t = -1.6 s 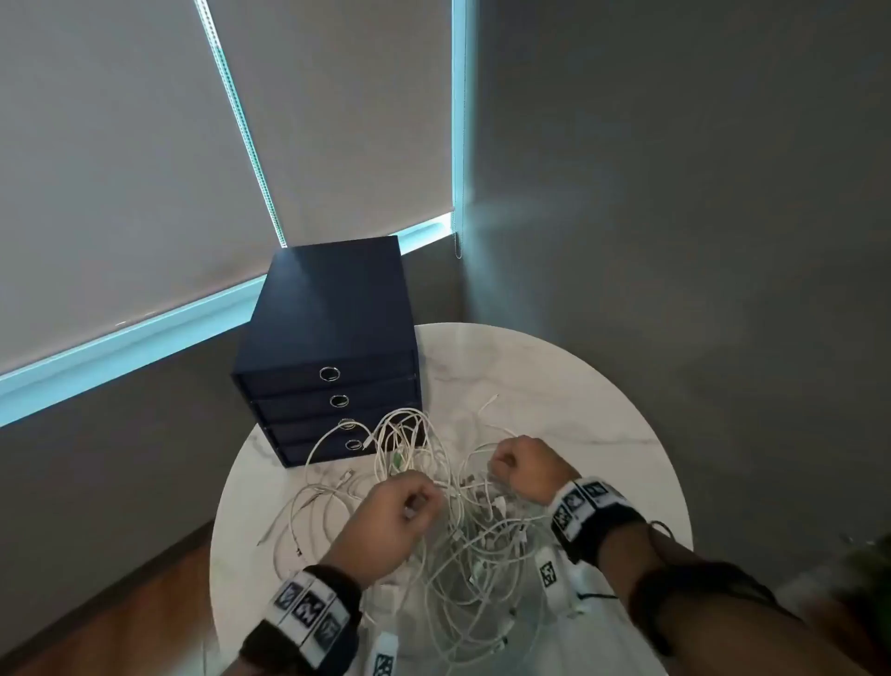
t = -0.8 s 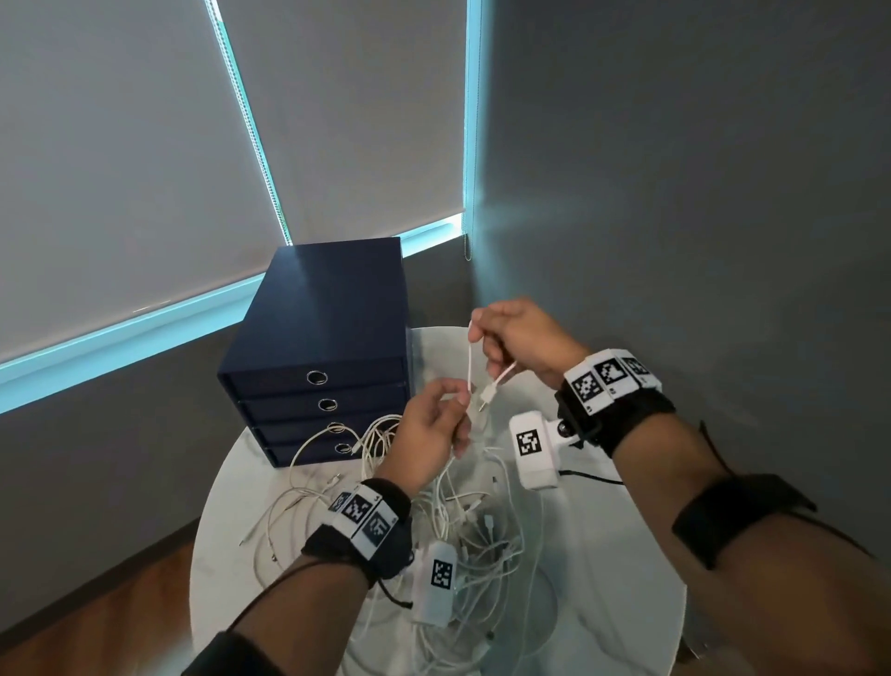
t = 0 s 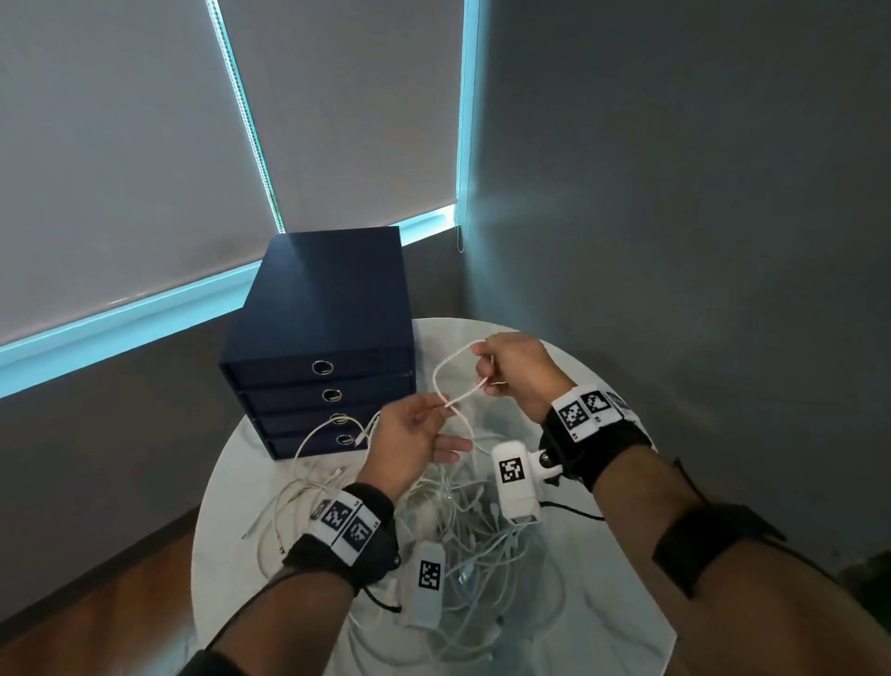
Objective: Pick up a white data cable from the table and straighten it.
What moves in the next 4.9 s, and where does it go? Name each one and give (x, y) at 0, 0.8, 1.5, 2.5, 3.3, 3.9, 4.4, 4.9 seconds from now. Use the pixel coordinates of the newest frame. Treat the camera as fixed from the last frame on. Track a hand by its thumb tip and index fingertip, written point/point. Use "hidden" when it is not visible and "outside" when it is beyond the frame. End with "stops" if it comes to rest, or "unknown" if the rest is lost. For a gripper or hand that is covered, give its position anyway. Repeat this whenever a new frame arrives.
bunch of white data cables: (448, 379) (422, 419) (393, 416) (482, 507) (403, 498) (434, 463) (410, 460) (406, 459)
white data cable: hidden hidden hidden hidden (456, 487) (460, 436) (459, 464) (496, 439)
left hand: (446, 407)/(452, 405) (321, 356)/(317, 358) (386, 392)/(409, 396) (364, 430)/(376, 446) (400, 453)/(414, 465) (418, 416)/(439, 415) (398, 420)/(410, 423) (404, 398)/(410, 412)
right hand: (481, 347)/(475, 353) (584, 432)/(576, 436) (396, 427)/(398, 453) (652, 522)/(652, 529) (458, 482)/(459, 492) (463, 425)/(463, 422) (478, 456)/(483, 444) (510, 392)/(498, 399)

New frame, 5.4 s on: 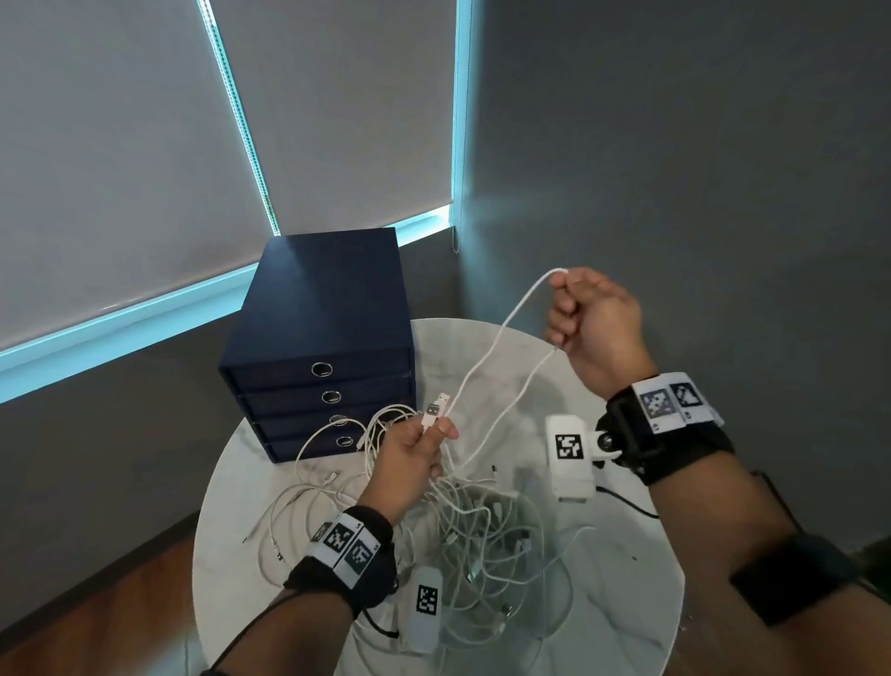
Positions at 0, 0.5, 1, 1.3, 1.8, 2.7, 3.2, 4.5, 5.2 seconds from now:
bunch of white data cables: (434, 460) (441, 459) (426, 483) (464, 462) (450, 442) (463, 540) (436, 525) (436, 483) (423, 480)
white data cable: (508, 321) (469, 402) (600, 379) hidden hidden hidden hidden hidden hidden
white data cable: hidden hidden hidden hidden hidden hidden (499, 518) (425, 418) (498, 439)
left hand: (443, 420)/(454, 437) (458, 405)/(470, 425) (400, 409)/(417, 434) (436, 398)/(445, 413) (352, 379)/(372, 393) (434, 457)/(444, 482) (422, 456)/(434, 478) (420, 414)/(439, 429) (425, 391)/(435, 396)
right hand: (566, 285)/(554, 284) (472, 406)/(480, 426) (663, 385)/(673, 404) (513, 428)/(510, 415) (562, 452)/(577, 476) (562, 464)/(557, 469) (502, 512)/(509, 509) (431, 427)/(428, 431) (465, 407)/(461, 415)

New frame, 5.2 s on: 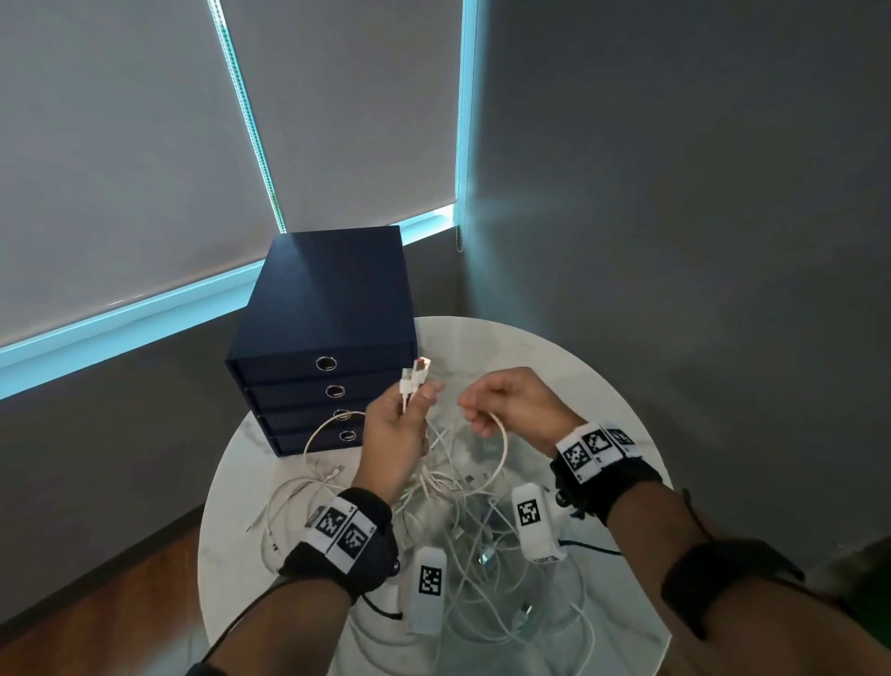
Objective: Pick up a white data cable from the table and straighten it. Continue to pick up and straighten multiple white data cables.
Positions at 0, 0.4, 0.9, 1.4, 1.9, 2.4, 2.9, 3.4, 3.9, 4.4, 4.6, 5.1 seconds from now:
bunch of white data cables: (425, 471) (426, 478) (436, 479) (410, 485) (432, 471) (423, 463) (455, 442) (502, 442) (507, 492) (485, 485) (480, 478) (469, 480)
white data cable: (498, 432) (489, 312) (460, 408) (547, 306) (474, 395) (565, 494) hidden hidden hidden hidden hidden hidden
left hand: (427, 385)/(437, 390) (431, 402)/(444, 406) (443, 410)/(449, 430) (416, 418)/(427, 426) (450, 396)/(460, 412) (401, 378)/(419, 402) (396, 352)/(409, 377) (335, 355)/(349, 373) (361, 368)/(375, 389) (475, 401)/(482, 429) (474, 420)/(486, 438) (465, 408)/(477, 424)
right hand: (467, 401)/(462, 408) (527, 314)/(518, 288) (457, 410)/(474, 431) (627, 265)/(611, 262) (475, 399)/(484, 417) (655, 465)/(662, 441) (468, 471)/(488, 500) (690, 469)/(685, 476) (740, 554)/(753, 563) (523, 396)/(514, 381) (438, 398)/(429, 371) (451, 394)/(436, 373)

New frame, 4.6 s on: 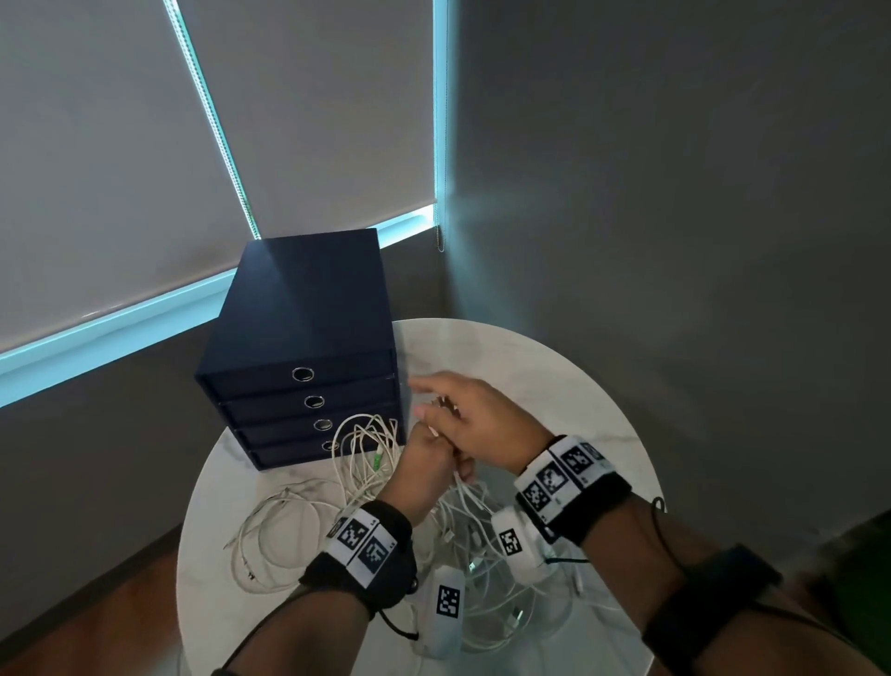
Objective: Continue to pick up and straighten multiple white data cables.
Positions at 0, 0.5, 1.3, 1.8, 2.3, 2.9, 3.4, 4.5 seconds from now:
bunch of white data cables: (462, 488) (451, 490) (455, 423) (458, 420) (445, 504) (435, 500) (453, 485) (399, 464)
white data cable: hidden hidden hidden hidden hidden (522, 529) (524, 429) (489, 437)
left hand: (455, 427)/(467, 446) (445, 416)/(457, 432) (451, 415)/(463, 417) (359, 365)/(375, 372) (416, 430)/(431, 440) (416, 443)/(430, 450) (430, 426)/(440, 427) (351, 382)/(371, 383)
right hand: (415, 408)/(406, 380) (429, 403)/(414, 382) (469, 427)/(462, 452) (569, 425)/(603, 442) (659, 588)/(682, 557) (521, 532)/(524, 528) (501, 370)/(508, 369) (548, 436)/(548, 449)

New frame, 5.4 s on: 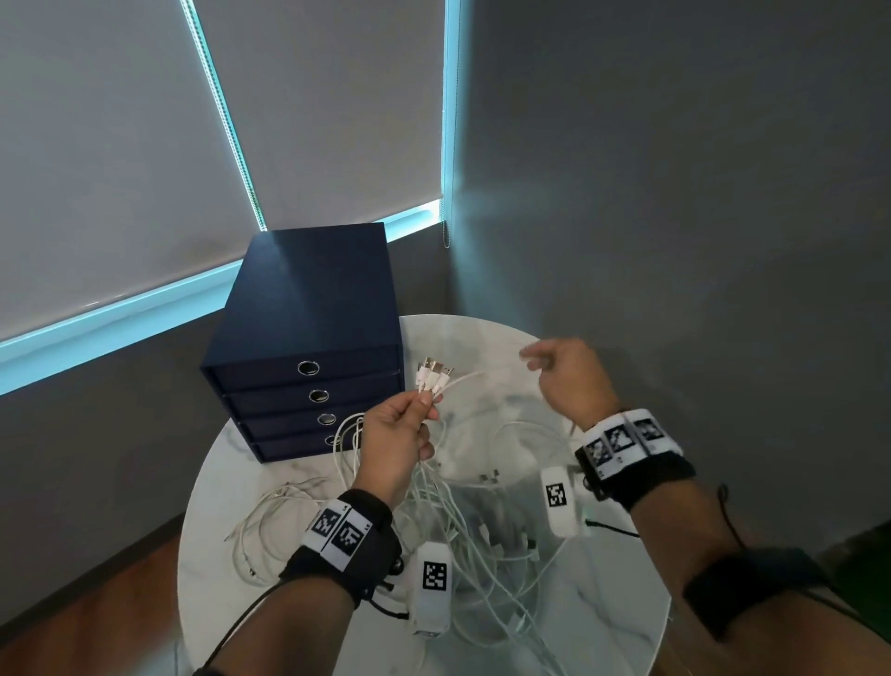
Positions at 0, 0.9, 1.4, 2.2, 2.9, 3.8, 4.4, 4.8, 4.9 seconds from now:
bunch of white data cables: (429, 477) (417, 485) (412, 471) (383, 484) (465, 454) (488, 449) (461, 471) (456, 475) (457, 477)
white data cable: (476, 375) (504, 314) (429, 402) (566, 438) hidden hidden hidden hidden hidden
left hand: (423, 397)/(440, 401) (417, 425)/(429, 437) (400, 405)/(416, 415) (347, 406)/(361, 409) (433, 379)/(448, 386) (352, 377)/(358, 377) (442, 401)/(463, 408) (442, 411)/(454, 431) (448, 414)/(459, 436)
right hand: (546, 369)/(516, 358) (570, 278)/(551, 292) (433, 400)/(446, 423) (680, 259)/(668, 262) (522, 402)/(516, 428) (642, 460)/(648, 476) (487, 375)/(478, 359) (438, 391)/(427, 362) (430, 392)/(419, 375)

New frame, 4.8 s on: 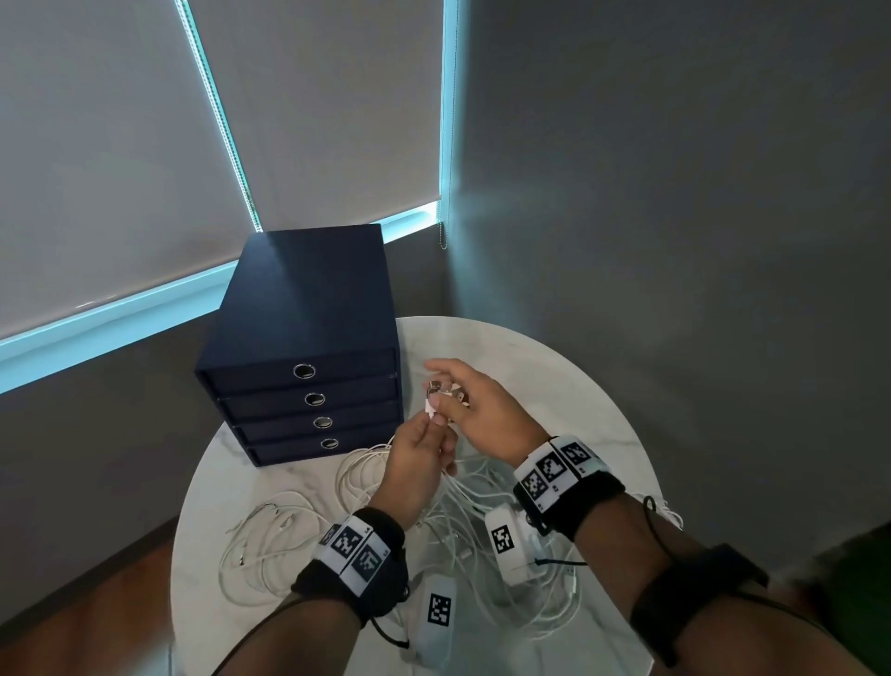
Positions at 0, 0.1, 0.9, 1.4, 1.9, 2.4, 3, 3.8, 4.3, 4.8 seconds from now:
bunch of white data cables: (452, 481) (454, 483) (457, 481) (433, 439) (480, 455) (453, 524) (440, 523) (442, 516) (444, 511) (417, 505)
white data cable: hidden hidden hidden hidden hidden hidden (498, 504) (468, 437) (426, 444) (470, 473)
left hand: (439, 416)/(451, 436) (445, 418)/(456, 441) (446, 418)/(464, 429) (423, 409)/(442, 423) (341, 390)/(346, 390) (411, 434)/(418, 443) (409, 449)/(416, 453) (411, 446)/(420, 451) (417, 433)/(429, 452) (377, 408)/(378, 428)
right hand: (434, 395)/(423, 366) (427, 397)/(415, 379) (425, 393)/(423, 368) (430, 434)/(443, 468) (615, 465)/(620, 484) (616, 563)/(615, 541) (525, 511)/(522, 513) (487, 451)/(487, 466) (431, 455)/(431, 481) (523, 465)/(519, 470)

